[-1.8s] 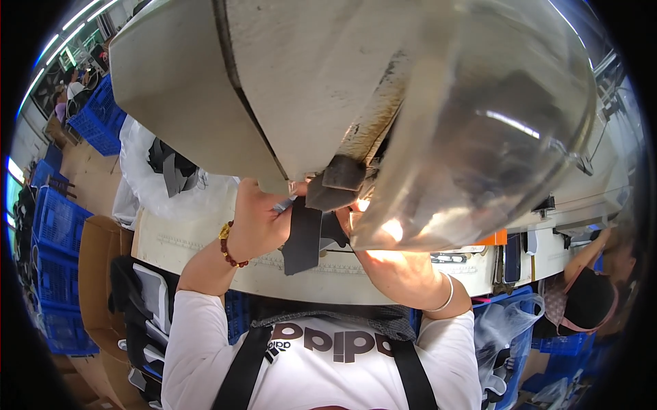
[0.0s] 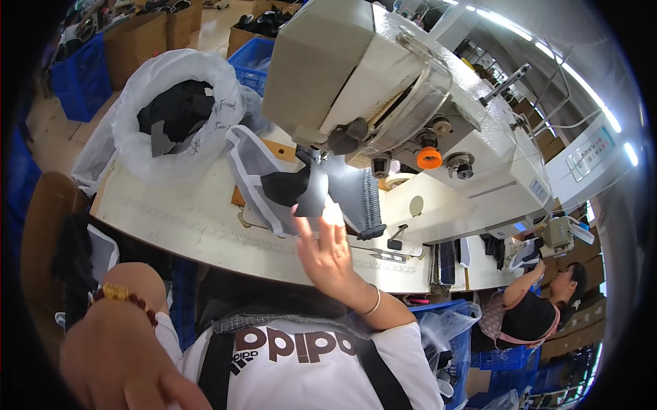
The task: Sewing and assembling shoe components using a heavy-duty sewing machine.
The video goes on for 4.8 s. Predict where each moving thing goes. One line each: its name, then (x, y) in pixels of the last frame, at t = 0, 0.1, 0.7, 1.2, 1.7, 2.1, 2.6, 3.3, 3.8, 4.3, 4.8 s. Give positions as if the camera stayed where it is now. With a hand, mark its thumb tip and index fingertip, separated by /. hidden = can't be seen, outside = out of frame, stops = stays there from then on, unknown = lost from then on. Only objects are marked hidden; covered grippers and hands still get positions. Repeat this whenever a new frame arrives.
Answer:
gray and black shoe upper with dark strip: (308, 190) (301, 189) (315, 210) (327, 210) (328, 202) (325, 196) (313, 198) (294, 211) (297, 208) (307, 214) (314, 221)
right hand: (304, 240)/(298, 213) (311, 228)/(309, 203) (316, 215)/(314, 188) (328, 208)/(317, 180) (328, 211)/(320, 187) (320, 208)/(313, 190) (318, 202)/(310, 182) (335, 200)/(312, 180) (316, 207)/(311, 183) (324, 206)/(320, 188) (353, 190)/(336, 173)

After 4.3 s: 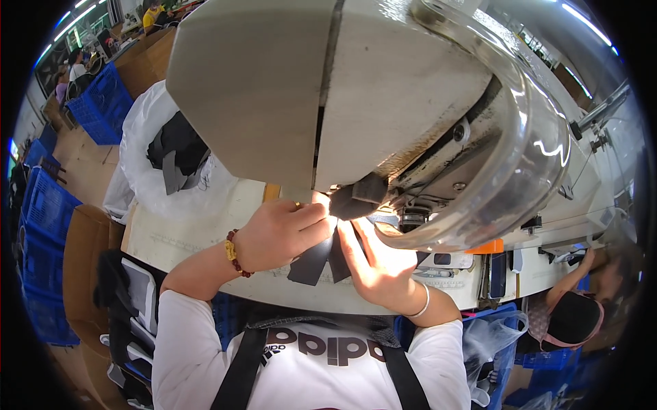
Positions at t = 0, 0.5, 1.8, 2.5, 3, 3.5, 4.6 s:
gray and black shoe upper with dark strip: (334, 252) (343, 257) (318, 232) (353, 252) (347, 255) (337, 256) (349, 245)
left hand: (311, 231)/(320, 224) (321, 231)/(327, 223) (308, 217)/(316, 210) (311, 221)/(316, 219) (300, 215)/(320, 206) (309, 232)/(313, 226) (315, 245)/(316, 244)
right hand: (354, 240)/(346, 222) (389, 214)/(367, 198) (369, 240)/(371, 232) (374, 235)/(373, 232) (372, 236)/(360, 232) (365, 239)/(353, 244) (373, 257)/(373, 235)

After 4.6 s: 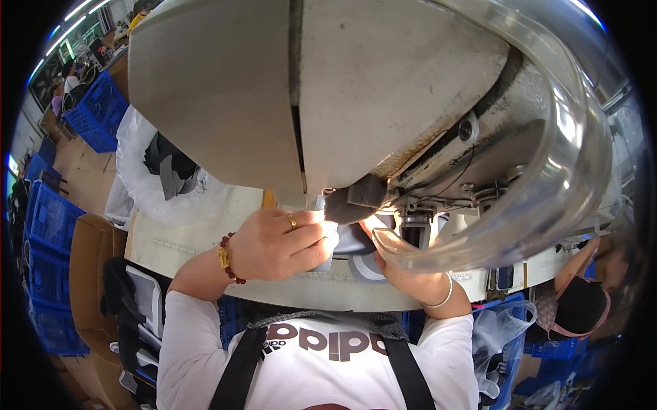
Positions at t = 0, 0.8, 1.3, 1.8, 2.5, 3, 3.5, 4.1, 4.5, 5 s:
gray and black shoe upper with dark strip: (352, 243) (350, 231) (350, 233) (340, 227) (338, 224) (338, 219) (352, 231) (359, 231) (357, 230) hidden
left hand: (317, 245)/(317, 244) (319, 222)/(317, 206) (310, 221)/(323, 207) (314, 227)/(317, 221) (314, 228)/(312, 222) (316, 229)/(314, 222) (315, 225)/(316, 222) (317, 235)/(316, 236) (318, 231)/(312, 234) (318, 219)/(310, 219)
right hand: (378, 253)/(377, 231) (378, 236)/(372, 202) (400, 193)/(377, 177) (353, 232)/(353, 228) (352, 230)/(350, 226) (353, 231)/(346, 223) (376, 226)/(365, 203) (383, 214)/(381, 190) (382, 212)/(381, 189) (378, 208)/(377, 187)

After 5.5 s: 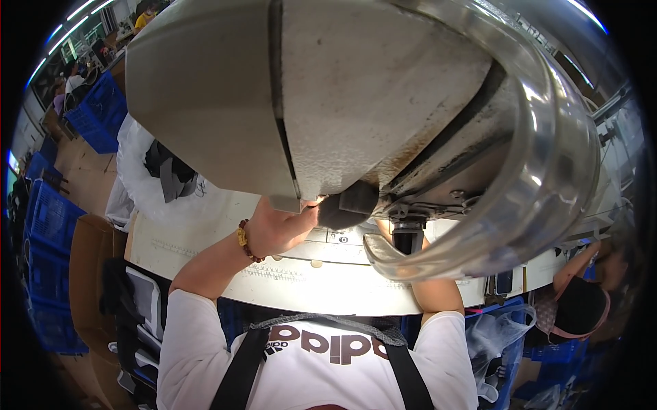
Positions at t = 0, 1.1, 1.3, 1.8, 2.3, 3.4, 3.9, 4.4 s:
gray and black shoe upper with dark strip: hidden hidden (378, 218) (273, 225) (280, 249) (252, 249) (201, 286) (126, 334)
metal thread snips: hidden hidden hidden (430, 270) (391, 268) (360, 262) (416, 260) (433, 257)
left hand: (312, 220)/(312, 215) (299, 203)/(301, 198) (302, 187)/(308, 174) (296, 203)/(301, 193) (301, 216)/(282, 232) (218, 223)/(231, 221) (148, 266)/(159, 253) (89, 367)/(88, 363)
right hand: (374, 211)/(374, 191) (364, 212)/(367, 196) (396, 252)/(406, 233) (438, 276)/(440, 261) (395, 266)/(392, 259) (360, 258)/(360, 253) (413, 260)/(418, 253) (424, 254)/(439, 247)

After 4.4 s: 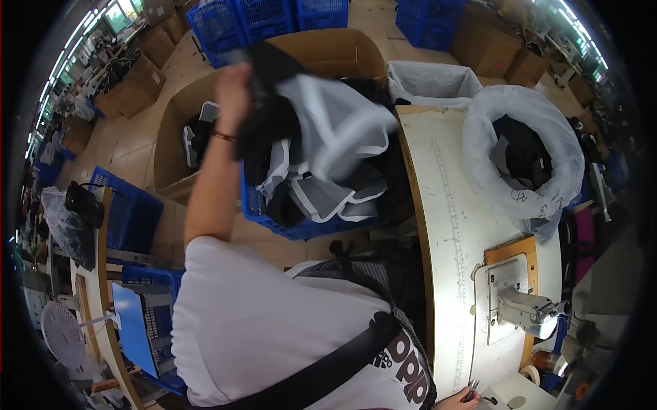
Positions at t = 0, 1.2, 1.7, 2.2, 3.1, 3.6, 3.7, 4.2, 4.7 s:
metal thread snips: (471, 391) outside stops
gray and black shoe upper with knit collar: hidden (402, 89) (463, 341) (468, 351) (486, 340) (490, 335) (487, 331) (489, 328) (494, 334)
dark gray fabric strip: hidden hidden hidden hidden hidden hidden hidden (492, 151) (552, 162)
left hand: (244, 70)/(246, 68) (378, 91)/(379, 76) (455, 340)/(478, 337) (494, 299)/(508, 294) (530, 308)/(537, 303) (527, 207)/(530, 206) (518, 160)/(523, 157) (475, 142)/(489, 143) (548, 134)/(564, 135)
right hand: (471, 382)/(475, 391) (457, 371)/(468, 366) (456, 342)/(481, 326) (483, 370)/(503, 365) (519, 347)/(528, 335) (531, 337)/(539, 325) (529, 337)/(536, 326) (530, 338)/(539, 326) (529, 331)/(546, 320)

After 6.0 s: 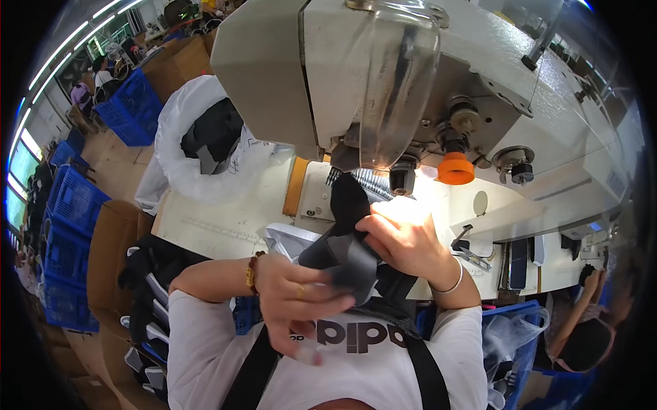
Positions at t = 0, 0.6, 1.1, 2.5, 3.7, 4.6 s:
dark gray fabric strip: (347, 246) (344, 203) (358, 219) (344, 217) stops
left hand: (318, 310)/(330, 337) (340, 235)/(353, 224) (335, 210)/(345, 198) (330, 215)/(343, 201) (330, 210)/(340, 200) (328, 202)/(338, 194)
right hand: (367, 237)/(367, 229) (356, 245)/(355, 238) (385, 201)/(385, 192) (387, 218)/(385, 209) (390, 231)/(390, 221) (387, 225)/(388, 215)

